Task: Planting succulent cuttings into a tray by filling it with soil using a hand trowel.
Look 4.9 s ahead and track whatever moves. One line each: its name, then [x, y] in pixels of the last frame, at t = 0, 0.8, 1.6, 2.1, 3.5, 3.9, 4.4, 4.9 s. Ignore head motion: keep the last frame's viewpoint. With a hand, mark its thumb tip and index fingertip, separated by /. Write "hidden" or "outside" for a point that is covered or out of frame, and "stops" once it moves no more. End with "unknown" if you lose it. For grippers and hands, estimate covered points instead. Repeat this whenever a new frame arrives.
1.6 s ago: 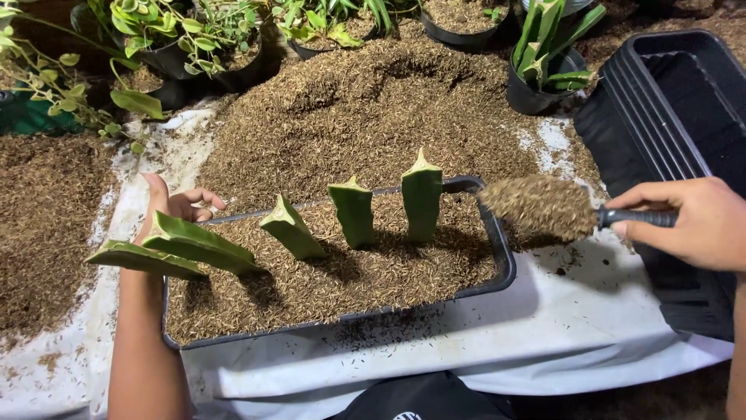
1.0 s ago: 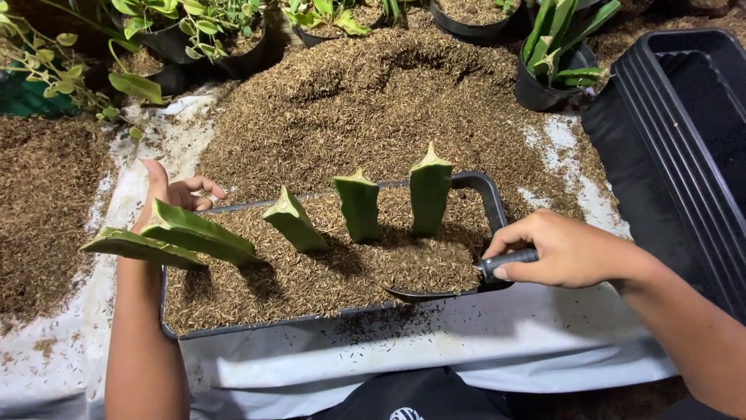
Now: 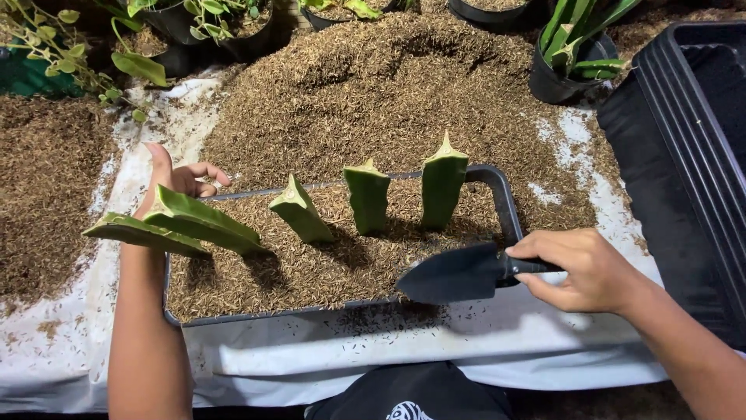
black hand trowel: [487, 270] [455, 263] [442, 268] [407, 280] [443, 260] [435, 272] [570, 191] [437, 180]
right hand: [522, 273]/[511, 253] [491, 272]/[452, 252] [482, 273]/[448, 260] [447, 285]/[411, 272] [478, 270]/[442, 252] [470, 276]/[434, 263] [603, 211]/[577, 189] [464, 184]/[459, 189]

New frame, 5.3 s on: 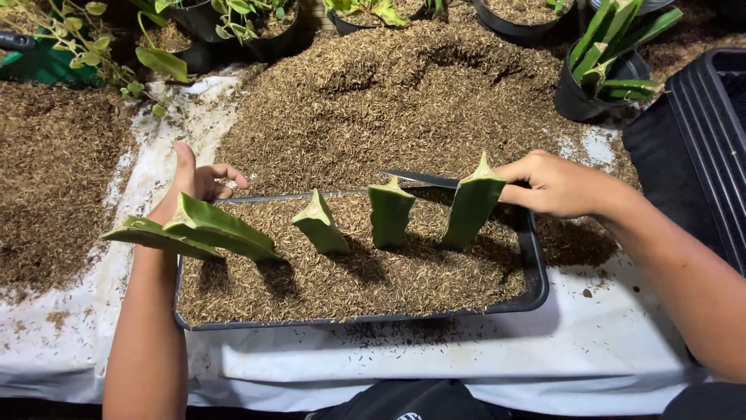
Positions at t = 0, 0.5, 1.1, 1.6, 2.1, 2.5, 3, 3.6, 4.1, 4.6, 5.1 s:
black hand trowel: [460, 186] [421, 192] [385, 178] [424, 162] [556, 188] [591, 169] [584, 174] [515, 181] [491, 144] [434, 180] [485, 150]
right hand: [490, 198]/[490, 213] [448, 189]/[417, 187] [420, 180]/[387, 175] [458, 176]/[430, 158] [565, 205]/[563, 191] [605, 196]/[608, 172] [599, 187]/[597, 177] [560, 193]/[542, 171] [513, 148]/[505, 149] [426, 146]/[432, 145] [526, 173]/[502, 169]

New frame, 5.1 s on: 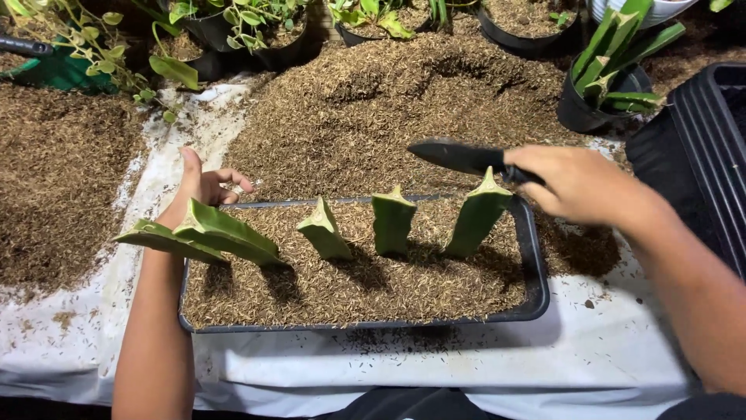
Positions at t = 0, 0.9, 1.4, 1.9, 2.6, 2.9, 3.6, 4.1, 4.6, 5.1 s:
black hand trowel: [490, 160] [555, 212] [563, 223] stops
rectangular planter tray with soil and cuttings: [362, 264] [362, 264] [317, 264] stops
left hand: [183, 152]/[249, 193] [169, 194]/[214, 212] [153, 193]/[200, 208] [100, 178]/[162, 198] [98, 177]/[186, 203] [103, 177]/[190, 203] [112, 170]/[188, 200] [110, 171]/[188, 199] [34, 189]/[119, 189] [105, 400]/[93, 392]
right hand: [529, 183]/[505, 179] [571, 237]/[562, 205] [479, 267]/[463, 262] [476, 267]/[472, 262] [473, 269]/[460, 265] [468, 275]/[459, 268] [465, 274]/[449, 268] [506, 206]/[495, 226] [589, 72]/[593, 55] [649, 8]/outside

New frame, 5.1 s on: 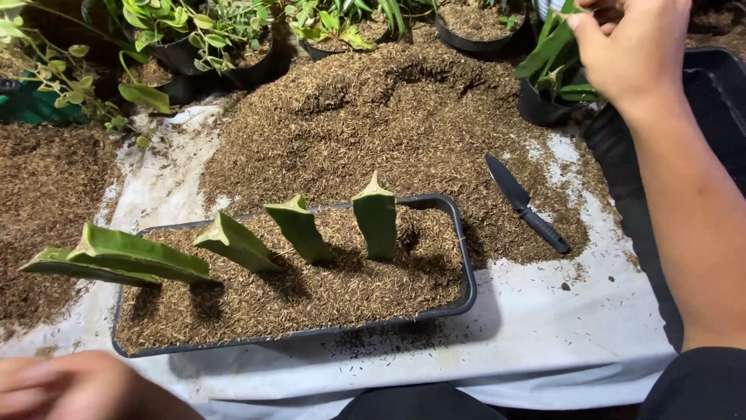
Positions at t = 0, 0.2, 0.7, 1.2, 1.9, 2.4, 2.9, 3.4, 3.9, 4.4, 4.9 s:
black hand trowel: [523, 207] [523, 207] [523, 207] [523, 207] [525, 205] [586, 222] [587, 266] [546, 233] [521, 201] [615, 212] [523, 206]
short green succulent cutting: [548, 49] [517, 99] [432, 229] [428, 229] [433, 222] stops
left hand: outside/[76, 415] [326, 327]/[340, 310] [399, 274]/[418, 212] [392, 268]/[421, 198] [395, 257]/[424, 201] [390, 260]/[418, 200] [391, 260]/[420, 201] [392, 261]/[421, 202] [392, 259]/[423, 201] stops
right hand: [576, 9]/outside [544, 58]/[542, 45] [436, 212]/[424, 200] [429, 216]/[427, 188] [546, 234]/[558, 224] [622, 234]/[633, 231] [628, 283]/[632, 277] [597, 237]/[590, 234] [587, 193]/[574, 188] [680, 225]/[680, 217] [570, 209]/[569, 201]

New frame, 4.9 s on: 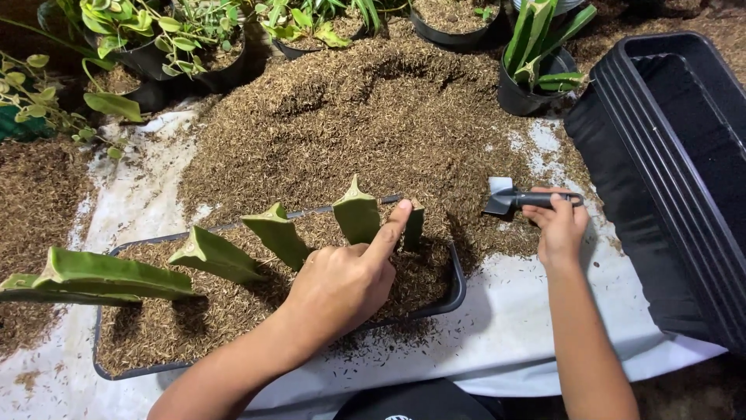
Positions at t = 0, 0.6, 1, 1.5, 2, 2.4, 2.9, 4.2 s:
black hand trowel: [507, 199] [544, 211] [513, 244] [607, 220] [513, 184] [535, 175] [530, 249] [529, 204]
left hand: [371, 263]/[403, 205] [371, 259]/[401, 204] [373, 259]/[404, 204] [372, 261]/[403, 205] [369, 259]/[405, 205] [370, 254]/[405, 206] [376, 258]/[406, 205] [378, 244]/[406, 205]
right hand: [552, 199]/[551, 192] [607, 213]/[594, 207] [582, 234]/[574, 226] [688, 224]/[692, 216] [562, 180]/[558, 176] [592, 168]/[586, 164] [605, 247]/[590, 240] [525, 217]/[524, 201]

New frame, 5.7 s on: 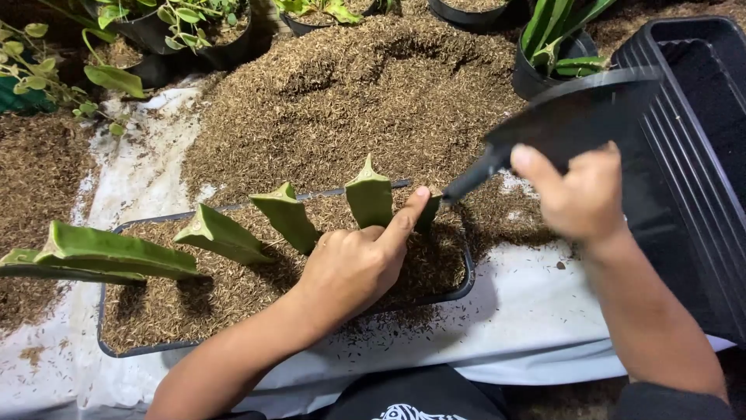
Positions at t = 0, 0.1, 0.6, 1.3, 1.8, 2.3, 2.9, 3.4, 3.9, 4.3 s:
black hand trowel: [530, 140] [515, 120] [459, 127] [445, 146] [472, 167] [438, 159] [432, 145] [494, 187] [473, 232] [464, 254]
left hand: [391, 236]/[420, 191] [388, 233]/[421, 191] [383, 232]/[421, 190] [387, 246]/[420, 190] [388, 244]/[419, 188] [388, 246]/[423, 190] [390, 241]/[419, 191] [395, 241]/[420, 190] [393, 245]/[424, 191] [389, 251]/[424, 192]
right hand: [520, 152]/[558, 199] [504, 133]/[520, 165] [457, 141]/[480, 170] [446, 153]/[459, 176] [474, 172]/[498, 197] [437, 164]/[462, 190] [437, 151]/[424, 155] [494, 194]/[485, 175] [465, 236]/[450, 222] [464, 259]/[444, 249]

